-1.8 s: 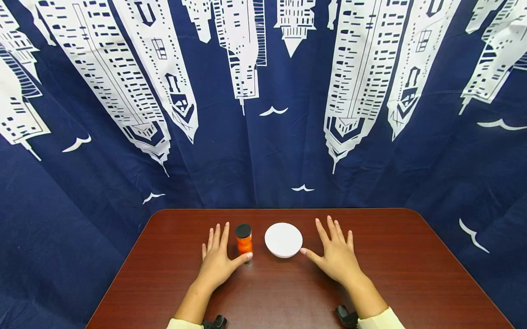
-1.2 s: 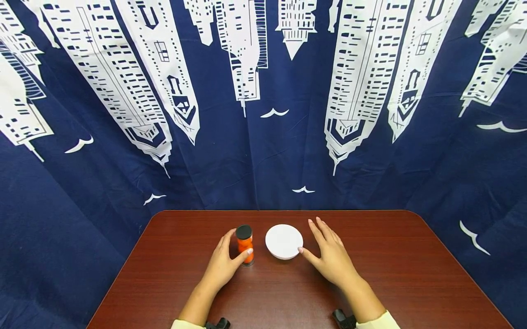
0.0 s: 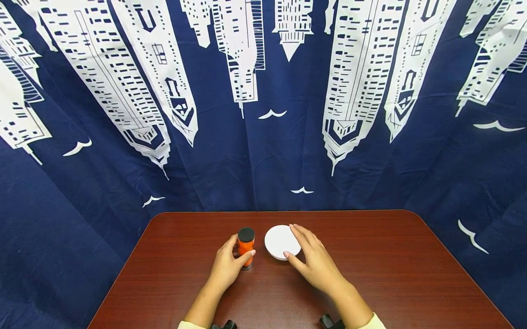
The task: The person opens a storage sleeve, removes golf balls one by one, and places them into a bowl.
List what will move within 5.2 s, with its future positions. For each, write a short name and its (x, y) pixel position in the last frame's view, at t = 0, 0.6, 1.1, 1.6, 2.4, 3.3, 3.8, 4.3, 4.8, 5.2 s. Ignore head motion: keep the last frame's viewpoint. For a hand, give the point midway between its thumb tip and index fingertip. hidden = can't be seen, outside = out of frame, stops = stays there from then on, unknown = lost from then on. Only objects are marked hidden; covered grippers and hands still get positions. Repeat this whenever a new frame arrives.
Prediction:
clear plastic tube: (246, 249) (251, 248) (257, 252) (259, 257) (258, 253) (251, 249) stops
black round cap: (246, 235) (260, 239) (269, 245) (274, 253) (285, 245) (312, 237) (316, 248) (316, 253) stops
orange golf ball: (246, 244) (255, 245) (262, 250) (265, 255) (263, 251) (255, 245) stops
orange golf ball: (246, 251) (249, 251) (255, 254) (257, 258) (254, 255) (247, 252) stops
left hand: (257, 242) (265, 245) (271, 250) (274, 255) (271, 252) (262, 245) stops
right hand: (292, 239) (283, 242) (279, 245) (276, 253) (287, 245) (313, 236) (319, 248) (319, 253) (318, 247) (310, 240)

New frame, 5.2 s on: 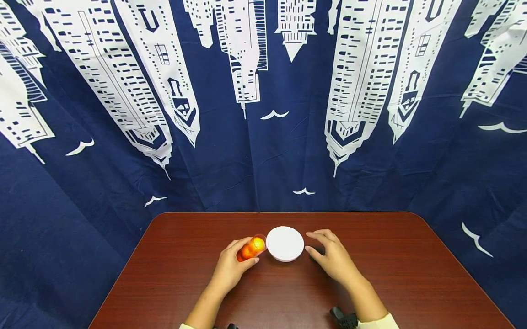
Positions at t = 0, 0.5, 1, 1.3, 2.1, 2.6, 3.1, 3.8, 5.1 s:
orange golf ball: (257, 246) (261, 245) (268, 248) (271, 251) (278, 253) (279, 254) (281, 249) (287, 240) (281, 246)
orange golf ball: (248, 251) (250, 249) (254, 248) (257, 249) (262, 250) (262, 250) (260, 249) (250, 247) (250, 247)
orange golf ball: (241, 257) (242, 253) hidden hidden (250, 245) (249, 245) (247, 249) (242, 253) (242, 253)
right hand: (312, 241) (303, 245) (292, 251) (288, 252) (284, 254) (285, 254) (287, 250) (292, 240) (287, 246)

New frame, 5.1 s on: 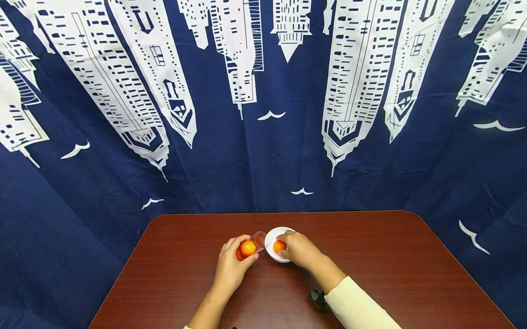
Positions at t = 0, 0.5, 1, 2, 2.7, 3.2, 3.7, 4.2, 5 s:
orange golf ball: (248, 248) (248, 248) (248, 247) (252, 248) (258, 251) (264, 249) (278, 253) (279, 253) (282, 247)
orange golf ball: (240, 254) (241, 254) (240, 254) hidden hidden (251, 246) (263, 250) (263, 250) (249, 250)

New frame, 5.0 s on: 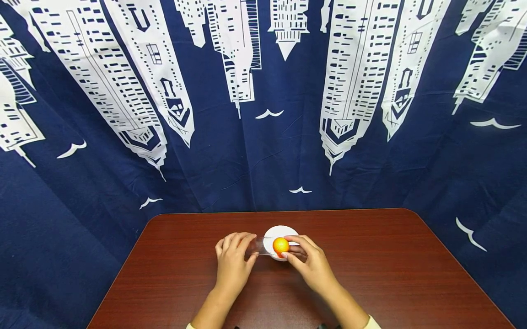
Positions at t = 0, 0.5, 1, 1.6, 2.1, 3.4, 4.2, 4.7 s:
orange golf ball: (247, 249) (239, 249) (241, 251) (242, 252) (242, 252) (242, 252) (236, 248) hidden
right hand: (290, 247) (289, 239) (280, 241) (279, 244) (280, 246) (280, 239) (287, 239) (287, 241)

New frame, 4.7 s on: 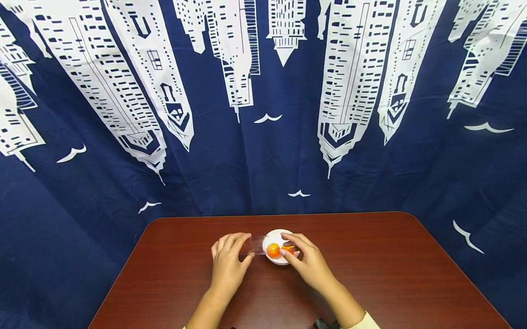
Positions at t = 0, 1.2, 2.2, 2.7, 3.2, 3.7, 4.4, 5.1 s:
orange golf ball: hidden (245, 245) (274, 251) (276, 247) (280, 242) (279, 246) (279, 252) (278, 254)
right hand: (286, 244) (280, 251) (281, 251) (283, 246) (286, 242) (285, 247) (284, 252) (283, 254)

